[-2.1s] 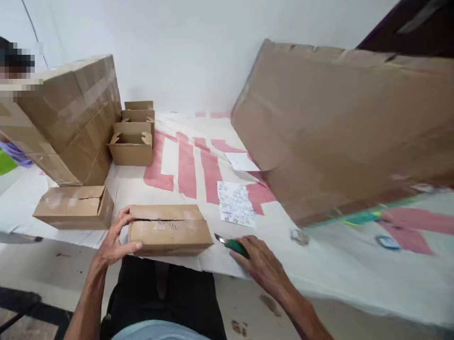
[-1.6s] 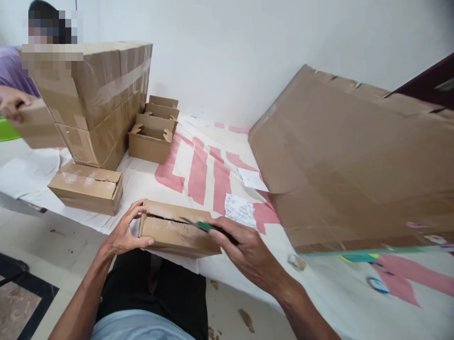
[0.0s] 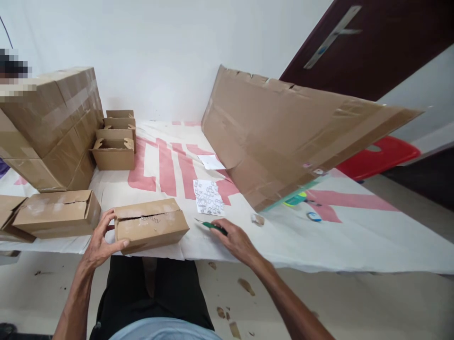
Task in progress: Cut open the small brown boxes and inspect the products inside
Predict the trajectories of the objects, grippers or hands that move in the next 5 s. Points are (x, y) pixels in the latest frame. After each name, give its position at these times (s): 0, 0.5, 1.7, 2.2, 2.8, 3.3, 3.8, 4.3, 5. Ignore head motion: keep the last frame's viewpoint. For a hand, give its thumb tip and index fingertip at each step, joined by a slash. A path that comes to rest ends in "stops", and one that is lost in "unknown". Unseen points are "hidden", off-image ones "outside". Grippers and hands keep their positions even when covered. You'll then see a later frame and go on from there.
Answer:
small brown cardboard box: (150, 225) (151, 225) (150, 224) (142, 228) (149, 217) (150, 217) (148, 218) (150, 221) (153, 231)
green utility knife: (213, 227) (177, 217) (188, 215) (146, 214) (210, 213) (210, 221) (210, 237) stops
left hand: (128, 239)/(122, 217) (129, 241)/(122, 218) (128, 241)/(120, 213) (129, 243)/(122, 213) (133, 241)/(124, 203) (134, 244)/(121, 199) (126, 247)/(122, 202) (133, 247)/(124, 202) (135, 254)/(122, 202)
right hand: (212, 226)/(211, 226) (180, 216)/(178, 219) (191, 215)/(182, 215) (151, 216)/(154, 216) (210, 216)/(207, 214) (180, 217)/(175, 207) (175, 230)/(172, 234) (167, 249)/(167, 244) (160, 233)/(162, 231)

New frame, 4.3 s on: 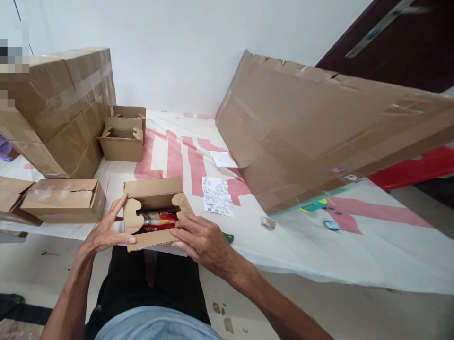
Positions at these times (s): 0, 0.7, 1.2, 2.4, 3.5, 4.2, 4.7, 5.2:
small brown cardboard box: (156, 215) (159, 225) (161, 224) (161, 219) stops
red snack packet: (159, 221) (152, 223) (156, 216) (149, 158) (150, 166) (147, 144) (149, 130) (145, 167)
left hand: (137, 239)/(129, 193) (138, 246)/(127, 193) (138, 246)/(125, 192) (142, 167)/(138, 163) unknown
right hand: (172, 243)/(171, 238) (164, 226)/(167, 225) (171, 198)/(170, 208) (171, 162)/(166, 161) (162, 171)/(160, 169) (163, 155)/(165, 151) (168, 143)/(173, 140) (163, 169)/(164, 171)

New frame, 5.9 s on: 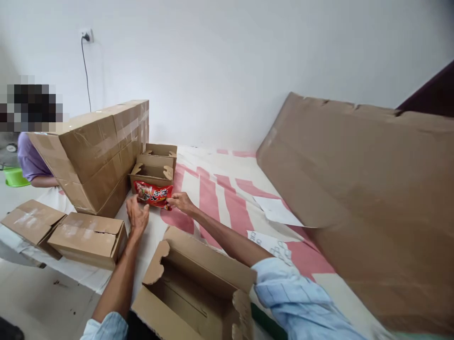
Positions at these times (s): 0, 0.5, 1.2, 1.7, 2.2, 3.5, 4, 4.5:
small brown cardboard box: (195, 293) (195, 293) (181, 230) (157, 207) (147, 202) hidden (155, 165) (155, 162)
green utility knife: (268, 322) (268, 322) (268, 322) (268, 322) (268, 322) hidden (264, 308) (264, 304)
red snack packet: (153, 195) (153, 190) (146, 201) (146, 201) hidden hidden hidden hidden
left hand: (146, 206)/(138, 194) (158, 211)/(155, 196) (148, 254)/(151, 249) (169, 243)/(162, 235) (161, 231)/(151, 229) unknown
right hand: (163, 196)/(166, 200) (184, 205)/(182, 210) (199, 214)/(210, 217) (186, 201)/(186, 191) (173, 224)/(171, 209) unknown

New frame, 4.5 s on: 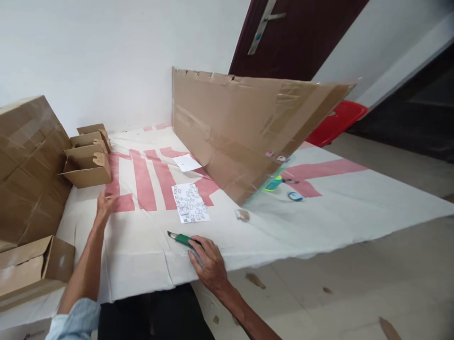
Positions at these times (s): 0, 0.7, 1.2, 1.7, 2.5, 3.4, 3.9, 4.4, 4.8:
green utility knife: (184, 240) (183, 243) (194, 244) stops
paper sheet with doodles: (190, 202) (190, 202) (190, 202) (192, 205) (192, 207) (168, 188) (185, 171) (188, 168) (190, 166)
plain white paper sheet: (187, 162) (187, 162) (187, 162) (187, 162) (187, 162) (201, 181) (220, 213) (218, 211) (215, 211)
right hand: (192, 250)/(186, 241) (190, 249)/(185, 243) (193, 211)/(187, 212) (177, 185)/(177, 180) (184, 184)/(182, 187) (204, 194)/(204, 200) (228, 236)/(219, 233) (227, 236)/(216, 229) (219, 238)/(209, 231)

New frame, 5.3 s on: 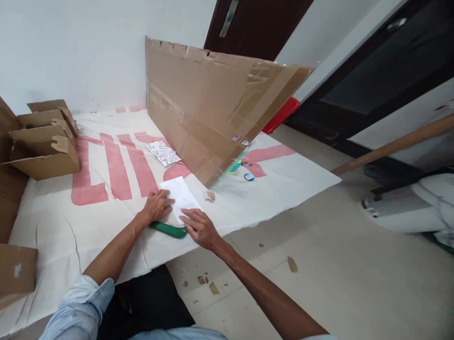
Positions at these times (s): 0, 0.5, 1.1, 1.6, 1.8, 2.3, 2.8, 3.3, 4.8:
green utility knife: (167, 229) (167, 229) (166, 230) (148, 237) stops
plain white paper sheet: (180, 198) (181, 200) (180, 207) (180, 207) (178, 206) (194, 212) (199, 213) (194, 188) (173, 207)
left hand: (171, 208)/(174, 204) (175, 210)/(173, 196) (162, 227)/(162, 211) (141, 243)/(144, 227) (137, 245)/(142, 228) stops
right hand: (187, 222)/(178, 218) (185, 222)/(178, 221) (173, 236)/(168, 230) (153, 238)/(150, 235) (166, 229)/(168, 223) (204, 214)/(201, 213) (212, 218)/(208, 212) (193, 213)/(192, 212) (167, 226)/(172, 212)

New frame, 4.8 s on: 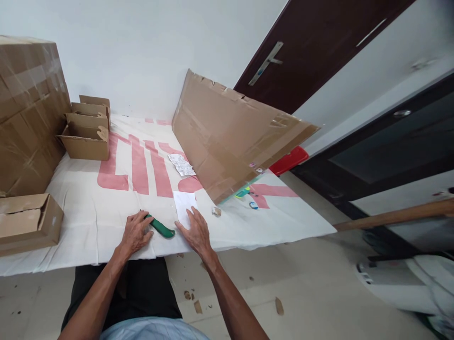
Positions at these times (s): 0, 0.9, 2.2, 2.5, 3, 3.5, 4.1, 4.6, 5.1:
green utility knife: (160, 228) (160, 226) (160, 214) stops
plain white paper sheet: (186, 208) (190, 216) (195, 213) (202, 215) (202, 207) (203, 208) (208, 202) stops
crumpled wad of tape: (216, 212) (216, 212) (216, 212) (216, 212) (216, 212) (218, 207) (204, 210) (210, 212) (222, 210)
left hand: (149, 231)/(155, 219) (150, 231)/(155, 219) (185, 230)/(186, 228) (184, 227)/(187, 225) (184, 226)/(188, 224) (184, 226)/(187, 224) (211, 211)/(213, 208) (215, 211)/(208, 221) (172, 222)/(173, 219)
right hand: (177, 222)/(183, 212) (204, 218)/(205, 222) (205, 211)/(203, 214) (239, 204)/(237, 205) (229, 206)/(227, 209) (216, 203)/(220, 206) (210, 208)/(212, 215) (214, 210)/(210, 211) (225, 206)/(223, 209)

